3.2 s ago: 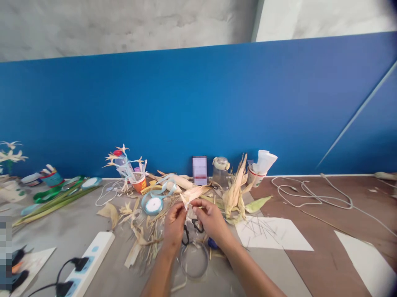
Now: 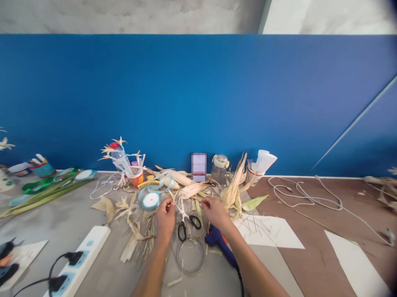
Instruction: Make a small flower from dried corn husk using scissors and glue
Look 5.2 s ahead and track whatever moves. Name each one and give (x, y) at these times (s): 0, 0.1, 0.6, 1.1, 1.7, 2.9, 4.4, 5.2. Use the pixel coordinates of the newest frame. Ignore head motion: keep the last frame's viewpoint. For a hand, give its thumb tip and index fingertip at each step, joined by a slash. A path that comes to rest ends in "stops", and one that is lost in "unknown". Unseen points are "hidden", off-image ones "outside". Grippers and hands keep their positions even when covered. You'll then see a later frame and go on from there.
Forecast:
small corn husk flower: (173, 199) (174, 198) (174, 198) (176, 198) (186, 201) (176, 204) hidden hidden
black-handled scissors: (187, 221) (187, 221) (187, 221) (187, 221) (187, 221) (187, 221) (187, 222) (198, 202)
left hand: (174, 202)/(174, 202) (175, 203)/(175, 203) (175, 204)/(175, 203) (176, 202)/(176, 200) (190, 206)/(188, 203) (185, 205)/(183, 209) unknown
right hand: (203, 204)/(200, 206) (201, 204)/(199, 207) (198, 205)/(196, 202) (202, 206)/(201, 204) (191, 203)/(193, 199) (195, 198)/(195, 205) (191, 227)/(191, 221) (197, 217)/(192, 206)

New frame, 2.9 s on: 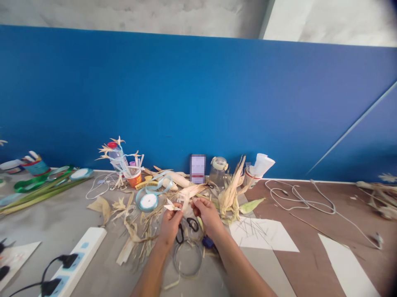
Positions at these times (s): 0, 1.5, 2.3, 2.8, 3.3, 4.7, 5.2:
small corn husk flower: (174, 206) hidden hidden (179, 209) (175, 210) (164, 204) (165, 204)
black-handled scissors: (187, 225) (185, 224) (197, 205) (198, 205) (200, 204) (183, 220) (183, 221)
right hand: (194, 200)/(193, 207) (188, 229)/(189, 223) (195, 220)/(190, 208) (193, 208)/(196, 196) (193, 207)/(197, 197) (181, 232)/(181, 224) (181, 229)/(180, 225)

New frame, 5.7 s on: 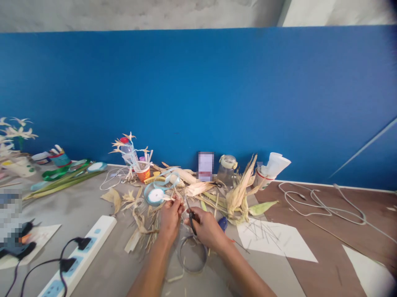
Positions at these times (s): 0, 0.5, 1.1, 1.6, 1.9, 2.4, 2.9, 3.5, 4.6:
small corn husk flower: (171, 197) (173, 204) (188, 214) (189, 214) (182, 209) (175, 204) (181, 208) (180, 207) (168, 202)
black-handled scissors: (190, 214) (203, 210) (211, 200) (217, 199) (216, 201) (207, 209) (207, 202) (207, 203) (197, 215)
left hand: (182, 196)/(179, 203) (185, 199)/(186, 198) (198, 211)/(201, 210) (200, 216)/(204, 216) (192, 206)/(195, 207) (187, 200)/(187, 204) (197, 210)/(199, 208) (198, 206)/(195, 206) (184, 198)/(178, 206)
right hand: (189, 220)/(186, 218) (197, 211)/(194, 205) (205, 201)/(209, 191) (211, 197)/(217, 189) (210, 199)/(212, 190) (206, 216)/(200, 208) (204, 205)/(204, 194) (204, 205)/(207, 194) (195, 225)/(194, 219)

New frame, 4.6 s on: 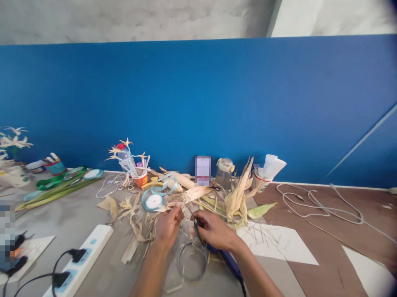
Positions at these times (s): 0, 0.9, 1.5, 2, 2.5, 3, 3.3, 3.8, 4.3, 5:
small corn husk flower: (166, 208) (168, 207) (169, 207) (170, 208) (171, 209) (169, 208) (171, 209) (170, 210) (177, 211) (169, 208)
black-handled scissors: (195, 220) (195, 220) (196, 221) (196, 222) (199, 223) (201, 212) (195, 211) (207, 204) (201, 203) (200, 214)
left hand: (182, 203)/(176, 212) (185, 204)/(178, 215) (185, 207)/(179, 219) (186, 209)/(179, 216) (187, 211)/(182, 217) (184, 205)/(183, 209) (187, 205)/(185, 213) (188, 205)/(187, 209) (195, 210)/(191, 216) (184, 203)/(180, 211)
right hand: (194, 231)/(192, 224) (197, 231)/(201, 232) (197, 232)/(202, 234) (202, 232)/(203, 237) (207, 233)/(207, 237) (198, 222)/(198, 209) (195, 222)/(196, 209) (201, 207)/(203, 198) (199, 213)/(199, 197) (198, 218)/(193, 210)

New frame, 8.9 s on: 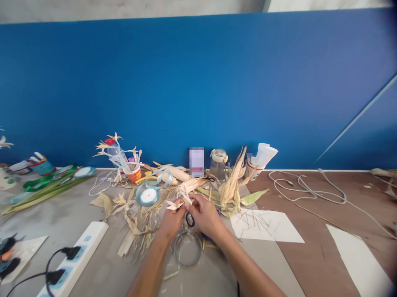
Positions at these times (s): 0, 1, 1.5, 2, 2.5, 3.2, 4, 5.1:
small corn husk flower: (177, 205) (190, 227) (193, 203) (185, 202) (190, 205) (188, 203) (187, 199) (185, 201)
left hand: (188, 203)/(187, 209) (200, 240)/(204, 248) (194, 207)/(194, 209) (188, 203)/(188, 203) (192, 207)/(190, 207) (191, 206)/(189, 206) (190, 205)/(188, 202) (190, 209)/(189, 201)
right hand: (189, 204)/(188, 197) (187, 218)/(185, 220) (200, 194)/(200, 201) (194, 212)/(196, 219) (198, 208)/(194, 205) (194, 204)/(194, 207) (194, 200)/(193, 206) (193, 204)/(189, 206)

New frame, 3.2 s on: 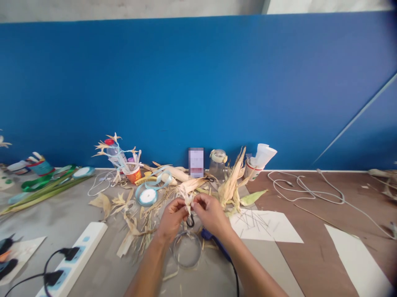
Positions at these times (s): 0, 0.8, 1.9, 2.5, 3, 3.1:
right hand: (194, 204)/(193, 208) (194, 201)/(193, 206) (192, 204)/(189, 206) (190, 203)/(192, 206) (196, 201)/(197, 203) (198, 199)/(199, 201)

